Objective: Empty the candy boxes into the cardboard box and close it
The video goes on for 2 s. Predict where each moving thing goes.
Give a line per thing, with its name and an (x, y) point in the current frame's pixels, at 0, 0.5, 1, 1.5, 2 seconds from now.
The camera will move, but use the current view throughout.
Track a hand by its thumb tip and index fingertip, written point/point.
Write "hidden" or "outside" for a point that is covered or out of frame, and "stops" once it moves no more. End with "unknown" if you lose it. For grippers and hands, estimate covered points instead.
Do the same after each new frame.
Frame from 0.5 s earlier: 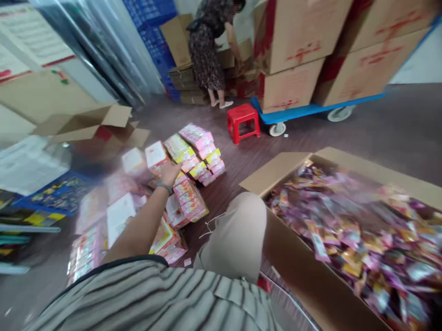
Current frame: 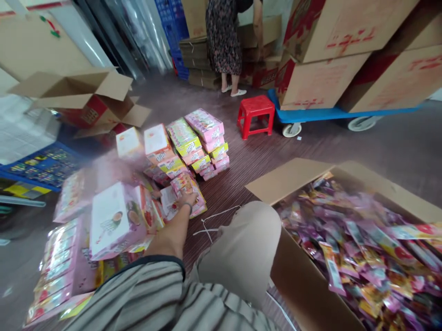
pink and yellow grapefruit candy box: (189, 193) (273, 163) (406, 225) (313, 166) (331, 189)
pile of wrapped candies: (363, 253) (363, 253) (410, 317) (352, 265) (388, 268)
left hand: (198, 186)/(190, 187) (254, 184)/(258, 175) (391, 219)/(425, 226) (308, 166)/(313, 164) (331, 185)/(349, 190)

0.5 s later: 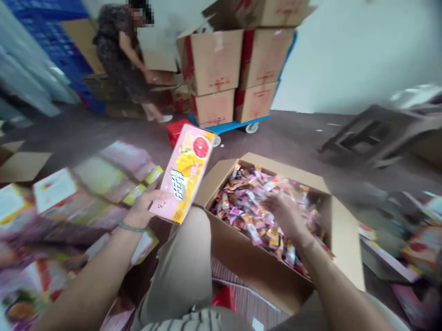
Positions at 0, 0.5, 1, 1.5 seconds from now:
pink and yellow grapefruit candy box: (184, 173) (262, 183) (216, 165) (233, 176)
pile of wrapped candies: (266, 213) (289, 234) (272, 221) (279, 211)
left hand: (169, 195)/(171, 186) (247, 183)/(263, 180) (209, 167)/(211, 164) (225, 174)/(235, 174)
right hand: (278, 192)/(265, 197) (298, 187)/(291, 179) (224, 204)/(230, 188) (249, 177)/(240, 181)

